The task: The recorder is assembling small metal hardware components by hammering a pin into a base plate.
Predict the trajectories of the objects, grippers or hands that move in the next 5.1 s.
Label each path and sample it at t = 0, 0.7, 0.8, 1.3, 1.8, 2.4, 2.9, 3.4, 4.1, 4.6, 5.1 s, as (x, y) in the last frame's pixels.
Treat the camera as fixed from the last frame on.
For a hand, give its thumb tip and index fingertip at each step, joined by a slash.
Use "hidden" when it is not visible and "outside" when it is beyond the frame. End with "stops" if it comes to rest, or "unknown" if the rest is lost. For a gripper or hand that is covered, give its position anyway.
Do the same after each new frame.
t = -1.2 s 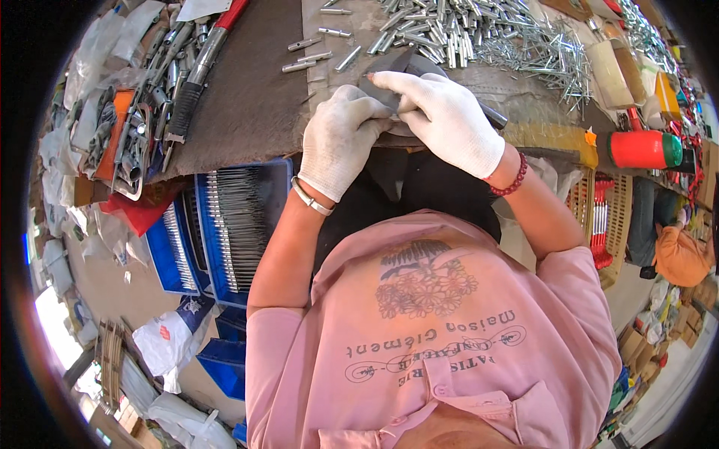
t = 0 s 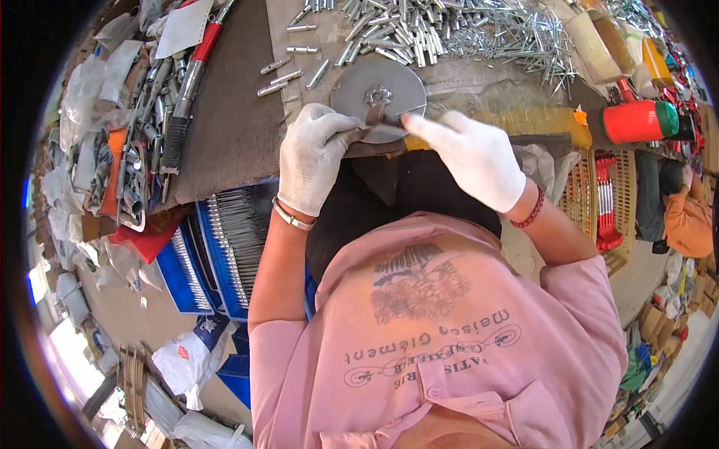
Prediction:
hammer with dark handle: (394, 119) (395, 87) (396, 78) stops
metal socket with attached thin rod: (371, 127) (373, 125) (372, 126) (371, 139) (303, 163) hidden hidden hidden hidden hidden hidden
short silver metal socket: (318, 74) (318, 74) (318, 74) (318, 74) (318, 74) (318, 74) (318, 74) (336, 95) (363, 129) (360, 114) (368, 119)
left hand: (355, 133)/(354, 124) (354, 133)/(353, 124) (355, 134)/(354, 124) (356, 157)/(340, 125) (307, 172)/(282, 154) (235, 238)/(225, 243) (211, 151)/(205, 147) (307, 79)/(303, 54) (364, 133)/(365, 124) (357, 122)/(352, 118) (361, 127)/(359, 117)
right hand: (438, 139)/(409, 118) (427, 111)/(410, 84) (423, 113)/(418, 94) (399, 182)/(389, 175) (409, 152)/(389, 119) (428, 115)/(410, 92) (420, 132)/(401, 115) (507, 98)/(506, 92) (459, 98)/(454, 93) (403, 109)/(403, 109) (413, 120)/(410, 118)

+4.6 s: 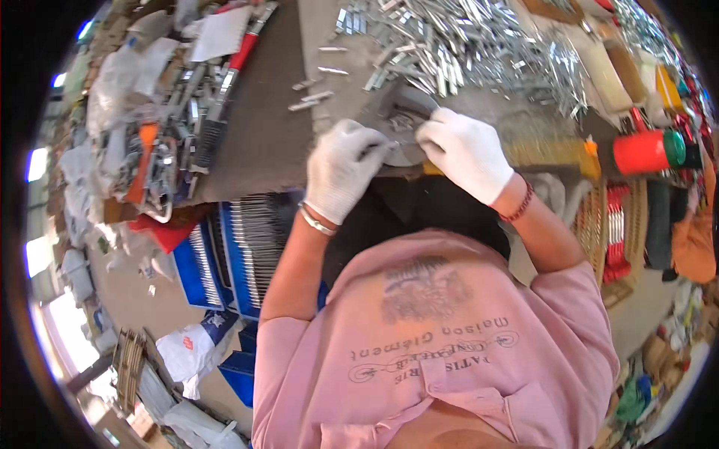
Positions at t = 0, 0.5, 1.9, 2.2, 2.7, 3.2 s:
thin metal rod: (409, 143) (412, 149) (426, 150) (424, 151) (416, 152) (409, 153)
right hand: (428, 142)/(428, 143) (436, 153)/(433, 151) (450, 121)/(447, 118) (430, 123)/(425, 119) (401, 137)/(399, 135) (400, 135)/(396, 132)

